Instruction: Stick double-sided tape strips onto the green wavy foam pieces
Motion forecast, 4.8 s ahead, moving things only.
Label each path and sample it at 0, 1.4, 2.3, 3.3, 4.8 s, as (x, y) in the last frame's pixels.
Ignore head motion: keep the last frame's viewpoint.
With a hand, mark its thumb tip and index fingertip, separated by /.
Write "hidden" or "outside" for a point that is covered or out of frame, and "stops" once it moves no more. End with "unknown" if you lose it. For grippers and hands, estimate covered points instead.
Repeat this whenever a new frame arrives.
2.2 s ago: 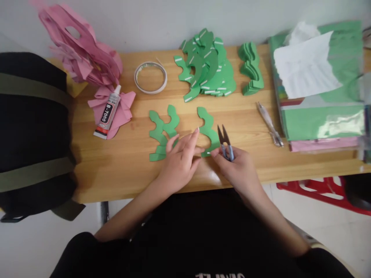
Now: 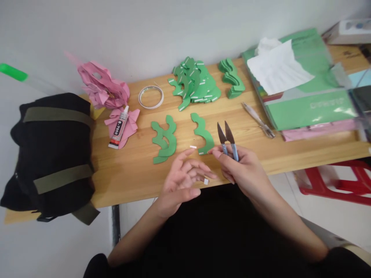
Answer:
blue-handled thread snips: (228, 142) (220, 141) (220, 142) (226, 147) (235, 133)
thin white tape strip: (193, 147) (205, 152) (204, 151) (206, 152) hidden
left hand: (199, 191)/(195, 150) (205, 169)/(202, 156) (203, 166)/(203, 155) (208, 164)/(205, 155) (186, 139)/(195, 114)
right hand: (211, 151)/(211, 156) (208, 149)/(214, 158) (209, 150)/(215, 162) (220, 151)/(213, 149) (217, 145)/(217, 150)

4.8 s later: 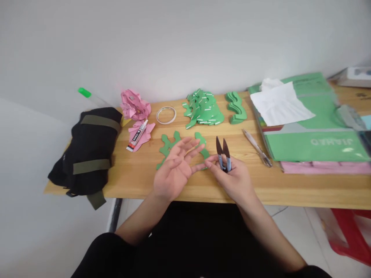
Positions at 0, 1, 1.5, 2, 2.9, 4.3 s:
blue-handled thread snips: (223, 154) (221, 168) (224, 163) (220, 165) (207, 166) (204, 185)
small white tape piece: hidden (198, 172) (205, 170) (202, 162) (200, 160) (191, 180)
left hand: (181, 153)/(193, 134) (190, 157)/(192, 156) (203, 169)/(204, 174) (202, 164)/(199, 165) (201, 162)/(199, 163) (189, 178)/(192, 161)
right hand: (206, 162)/(207, 166) (204, 170)/(207, 177) (209, 168)/(209, 172) (223, 163)/(209, 175) (210, 168)/(210, 185) (202, 186)/(209, 188)

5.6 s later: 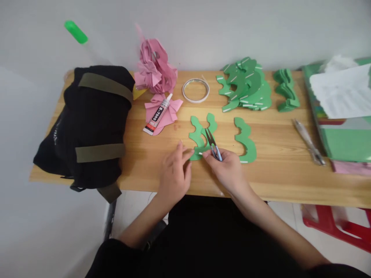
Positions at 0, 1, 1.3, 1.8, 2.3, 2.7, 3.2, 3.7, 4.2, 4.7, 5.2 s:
blue-handled thread snips: (213, 145) (206, 144) (206, 144) (205, 145) (220, 145) (222, 142) (222, 145) (215, 147) (212, 147) (212, 148) (219, 145)
left hand: (189, 163)/(183, 139) (188, 165)/(179, 141) (188, 165)/(180, 141) (191, 167)/(184, 144) (193, 168)/(199, 147) (199, 172)/(205, 154) (201, 174)/(207, 157) (205, 173)/(201, 156) (204, 172)/(201, 156) (203, 172)/(202, 155) (210, 174)/(203, 156)
right hand: (203, 152)/(206, 160) (199, 151)/(202, 160) (199, 152)/(200, 159) (200, 152)/(199, 159) (211, 150)/(213, 161) (208, 148)/(212, 158) (206, 154)/(210, 159) (207, 153)/(208, 161) (206, 154)/(208, 162) (207, 154)/(207, 161) (214, 151)/(221, 163)

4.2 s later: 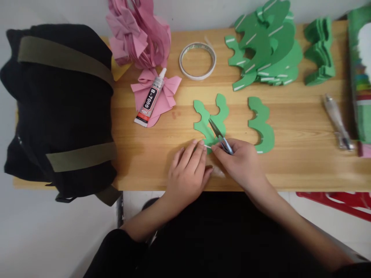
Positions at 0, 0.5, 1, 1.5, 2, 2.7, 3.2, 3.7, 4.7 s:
blue-handled thread snips: (221, 137) (220, 138) (230, 135) (267, 136) (302, 127) (281, 131) (306, 109) outside outside
white double-sided tape roll: (198, 60) (198, 60) (198, 60) (198, 60) (198, 60) (200, 61) (199, 59) (330, 100) (302, 212)
left hand: (212, 166)/(207, 149) (211, 166)/(209, 148) (219, 169)/(210, 148) (216, 171)/(216, 152) (222, 153)/(225, 143) (213, 77)/(206, 73) (208, 76)/(203, 77) (313, 129)/(305, 135) (317, 213)/(297, 178)
right hand: (214, 146)/(216, 155) (214, 146)/(215, 153) (223, 142)/(233, 156) (255, 141)/(248, 147) (294, 131)/(283, 140) (289, 128)/(263, 132) (309, 107)/(281, 125) unknown

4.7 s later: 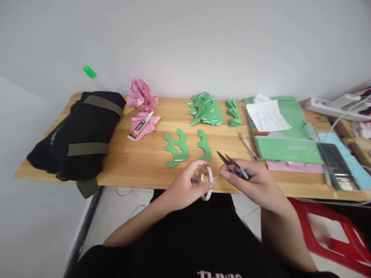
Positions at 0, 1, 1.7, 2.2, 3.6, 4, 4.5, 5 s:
blue-handled thread snips: (232, 166) (238, 146) (226, 167) (234, 160) (237, 157) (239, 154) (243, 144) (238, 169)
white double-sided tape roll: (206, 183) (208, 190) (206, 187) hidden (215, 174) (217, 172) (215, 196) (213, 195)
small white tape piece: hidden hidden (219, 154) hidden (208, 136) (213, 137) (219, 137) (217, 128)
left hand: (214, 184)/(209, 167) (217, 177)/(218, 157) (217, 178)/(211, 142) unknown
right hand: (219, 171)/(221, 178) (232, 150)/(224, 148) (228, 166)/(237, 189) (247, 152)/(224, 170) (224, 159)/(219, 159) (225, 157)/(221, 160) (236, 152)/(230, 151) (242, 165)/(248, 188)

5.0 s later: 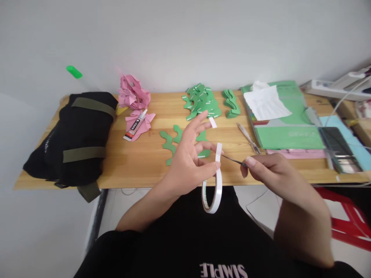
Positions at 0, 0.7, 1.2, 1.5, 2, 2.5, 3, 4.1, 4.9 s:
blue-handled thread snips: (238, 162) (234, 163) (234, 164) (234, 165) (213, 133) (211, 118) (234, 112) (230, 107) (240, 109)
white double-sided tape roll: (212, 192) (218, 194) (218, 192) (219, 191) (205, 139) (189, 117) (176, 107) (165, 94) (165, 94)
small white tape piece: (213, 122) (221, 127) (220, 126) (219, 123) (185, 100) (181, 85) (167, 89) (204, 101) hidden
small white tape piece: hidden (226, 153) (226, 153) (226, 149) (197, 115) (188, 104) (174, 101) (210, 119) (216, 114)
left hand: (222, 163)/(214, 111) (230, 170)/(223, 117) (229, 170)/(224, 118) (229, 168)/(221, 115) (208, 132)/(182, 97) (195, 118)/(177, 82) (177, 107)/(168, 83) (205, 125)/(197, 97) (203, 118)/(206, 107)
right hand: (242, 159)/(249, 181) (237, 160)/(249, 185) (236, 160)/(255, 184) (239, 162)/(250, 185) (209, 133)/(205, 151) (211, 112)/(207, 127) (230, 110)/(222, 125) (216, 109)/(212, 118) (218, 114)/(217, 124)

